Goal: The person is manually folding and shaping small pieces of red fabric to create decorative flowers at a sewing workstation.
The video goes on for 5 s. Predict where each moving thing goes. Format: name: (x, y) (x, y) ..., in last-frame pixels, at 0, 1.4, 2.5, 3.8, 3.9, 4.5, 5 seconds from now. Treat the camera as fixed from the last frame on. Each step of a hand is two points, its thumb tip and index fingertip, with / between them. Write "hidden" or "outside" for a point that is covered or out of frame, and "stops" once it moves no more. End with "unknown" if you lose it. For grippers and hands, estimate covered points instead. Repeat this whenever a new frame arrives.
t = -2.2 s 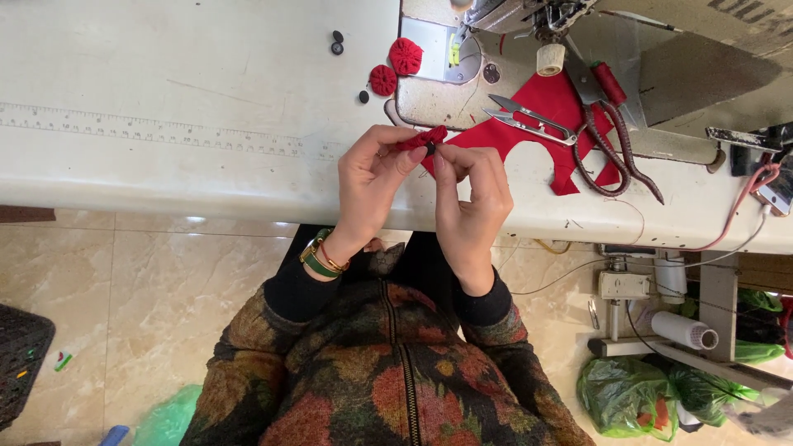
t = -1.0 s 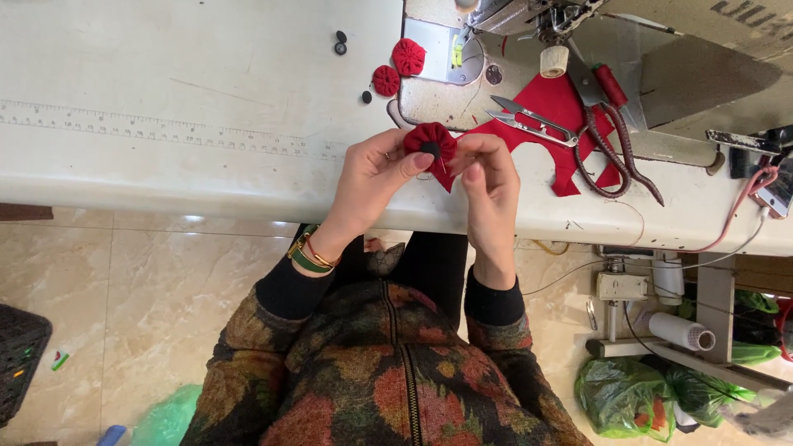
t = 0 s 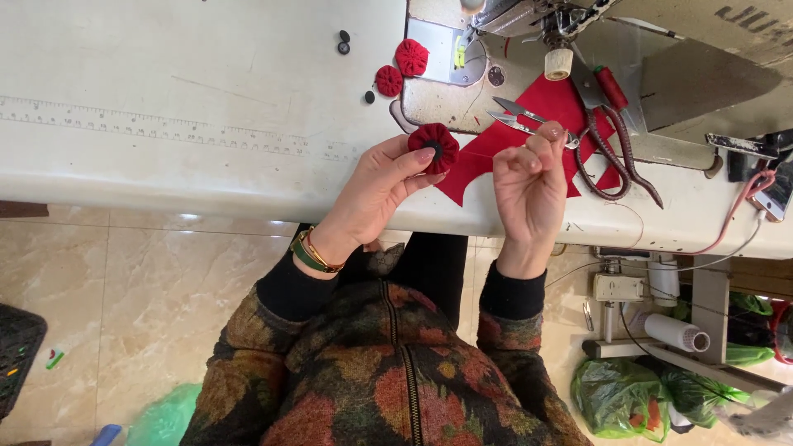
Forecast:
red fabric flower with black button: (432, 149) (442, 147) (446, 148) (445, 131) (445, 130) (440, 125) (446, 127)
left hand: (434, 151)/(438, 146) (438, 158)/(439, 138) (445, 160)/(447, 138) (431, 151)/(436, 129) (421, 139)/(427, 131) (414, 133)/(420, 131) (428, 146)/(433, 149)
right hand: (563, 143)/(556, 135) (539, 144)/(537, 128) (475, 147)/(469, 146) (461, 149)/(454, 136) stops

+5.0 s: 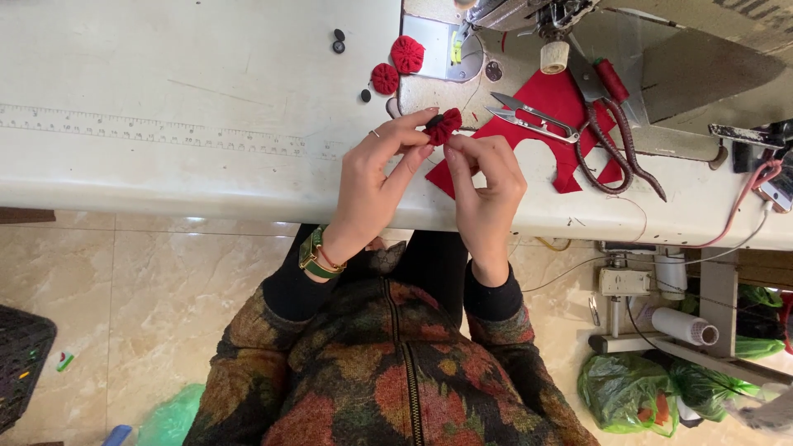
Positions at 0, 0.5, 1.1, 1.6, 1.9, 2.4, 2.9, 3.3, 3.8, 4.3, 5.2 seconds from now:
red fabric flower with black button: (441, 125) (442, 144) (444, 145) (443, 143) (441, 146) (439, 146) (447, 156) (448, 159) (451, 166) (455, 172) (461, 168)
left hand: (423, 145)/(428, 147) (444, 156)/(438, 128) (434, 145)/(438, 127) (439, 150)/(436, 127) (437, 153)/(434, 127) (444, 157)/(436, 129) (449, 164)/(446, 141) (435, 158)/(439, 142) (439, 165)/(447, 148) (445, 172)/(451, 155) (452, 179)/(453, 154)
right hand: (453, 145)/(448, 136) (442, 154)/(438, 155) (442, 154)/(438, 149) (443, 153)/(442, 150) (441, 153)/(440, 152) (436, 153)/(439, 150) (442, 153)/(446, 156) (440, 157)/(443, 160) (443, 162)/(448, 166) (443, 163)/(456, 166) (466, 148)/(487, 144)

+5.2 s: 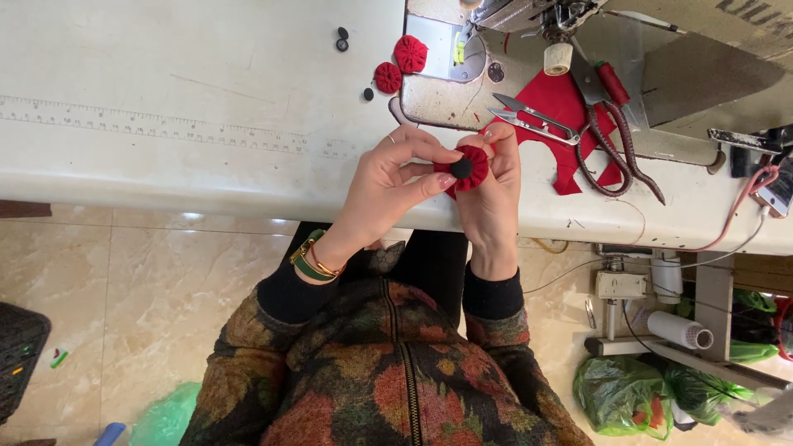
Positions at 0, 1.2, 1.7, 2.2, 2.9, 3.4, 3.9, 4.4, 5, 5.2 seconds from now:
red fabric flower with black button: (463, 167) (432, 138) (431, 143) (430, 141) (436, 144) (441, 139) (464, 141) (455, 141) (415, 119) (428, 121)
left hand: (455, 179)/(456, 153) (433, 148)/(435, 125) (441, 149)/(440, 140) (434, 145)/(432, 137) (448, 155)/(437, 153) (452, 147)/(448, 146) (473, 145)/(468, 147) (468, 150)/(456, 150) (422, 128)/(402, 104) (435, 132)/(416, 109)
right hand: (469, 148)/(489, 144) (432, 161)/(443, 151) (441, 153)/(447, 152) (469, 156)/(472, 138) (450, 152)/(452, 153) (453, 146)/(455, 150) (504, 166)/(495, 162) (526, 184)/(515, 183) (700, 222)/(699, 214) (716, 227)/(709, 222)

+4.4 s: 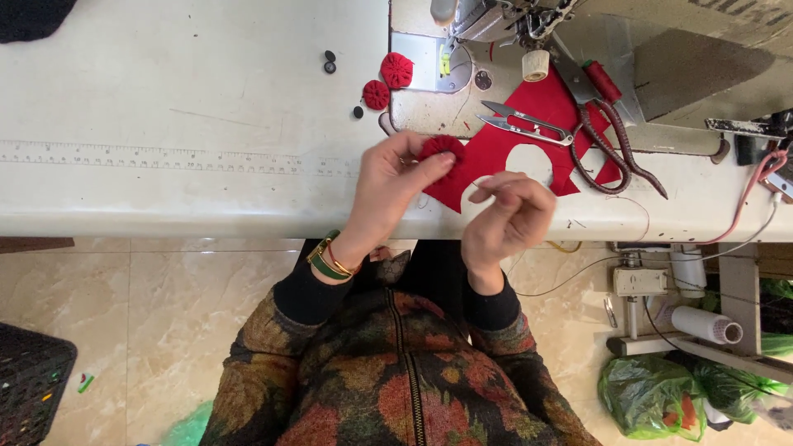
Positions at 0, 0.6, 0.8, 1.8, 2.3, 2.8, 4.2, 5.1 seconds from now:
red fabric flower with black button: (442, 154) (400, 136) (414, 137) (424, 111) (454, 135) (446, 142) (441, 134) (436, 135)
sewing needle with thread: hidden hidden hidden hidden hidden hidden (452, 141) (526, 134)
left hand: (455, 161)/(444, 161) (408, 144)/(387, 122) (421, 147)/(401, 126) (427, 118)/(415, 83) (450, 156)/(443, 105) (437, 154)/(434, 114) (441, 143)/(445, 109) (436, 149)/(432, 105)
right hand: (514, 192)/(505, 190) (696, 218)/(694, 209) (714, 221)/(707, 217) (612, 178)/(607, 174) (457, 148)/(473, 126) (525, 119)/(563, 84) (462, 143)/(457, 135) (533, 138)/(532, 132)

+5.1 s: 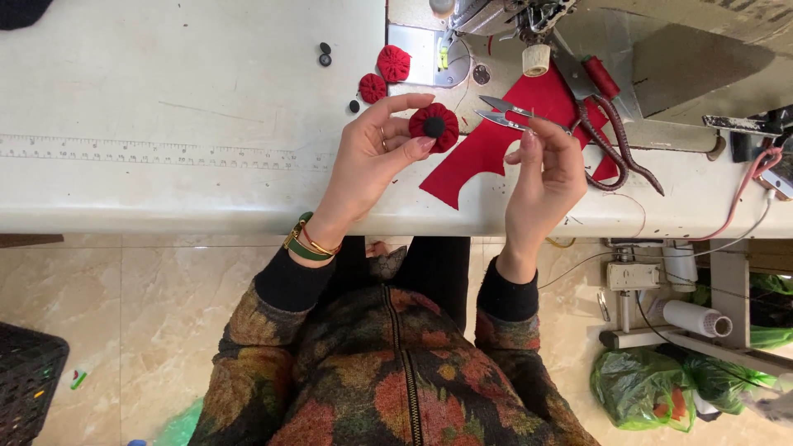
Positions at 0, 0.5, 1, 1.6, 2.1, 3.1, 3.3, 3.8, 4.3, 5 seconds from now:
red fabric flower with black button: (434, 128) (437, 130) (411, 120) (420, 128) (413, 126) (413, 124) (414, 122) (417, 122) (419, 125) (414, 118)
sewing needle with thread: (525, 128) (482, 142) (462, 138) (439, 134) (426, 132) hidden hidden hidden hidden (430, 128)
left hand: (433, 142)/(430, 97) (426, 134)/(434, 111) (409, 132)/(415, 99) (412, 135)/(411, 97) (415, 139)/(411, 107) (412, 137)/(409, 113) (410, 131)/(408, 112) (421, 130)/(414, 99) (424, 131)/(418, 110) (416, 125)/(411, 105)
right hand: (532, 132)/(531, 126) (488, 143)/(490, 140) (536, 130)/(535, 126) (443, 135)/(441, 115) (431, 126)/(428, 112) (425, 135)/(426, 123) (426, 133)/(426, 122) (436, 121)/(433, 107) (444, 118)/(433, 109) (443, 137)/(436, 129)

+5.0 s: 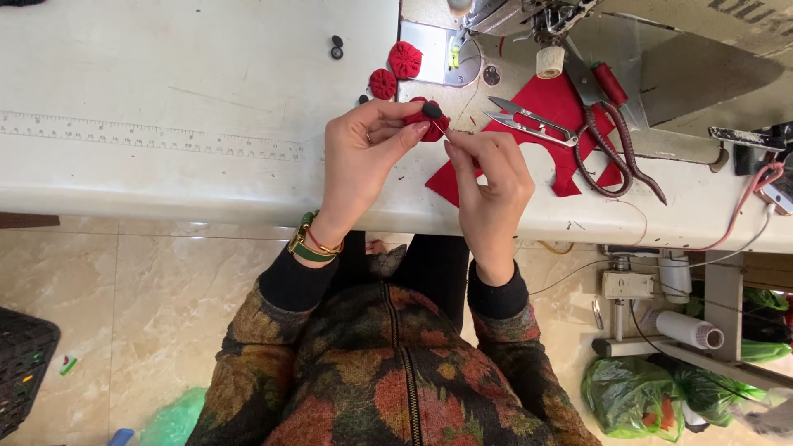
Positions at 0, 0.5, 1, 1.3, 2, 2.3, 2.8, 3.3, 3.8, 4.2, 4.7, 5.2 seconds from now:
red fabric flower with black button: (426, 119) (428, 120) (434, 122) (432, 124) (432, 130) (427, 129) (443, 153) (427, 145) (440, 150) (441, 146) (436, 139) (434, 133)
sewing needle with thread: (441, 130) (443, 130) (444, 138) (441, 141) hidden hidden hidden hidden hidden hidden (467, 130) (448, 140)
left hand: (428, 126)/(423, 106) (428, 129)/(424, 110) (434, 129)/(411, 120) (432, 130)/(398, 107) (445, 143)/(406, 112) (441, 141)/(411, 113) (455, 171)/(445, 123) (430, 155)/(418, 124) (446, 165)/(432, 125) (442, 149)/(425, 117) (436, 144)/(438, 129) (435, 138)/(435, 124)
right hand: (454, 139)/(448, 131) (451, 140)/(446, 131) (448, 140)/(444, 133) (446, 142)/(443, 138) (447, 140)/(446, 146) (451, 154)/(460, 140) (467, 135)/(463, 138) (677, 139)/(667, 145) (451, 152)/(453, 143) (460, 134)/(450, 147) (480, 134)/(468, 122) (454, 152)/(456, 142)

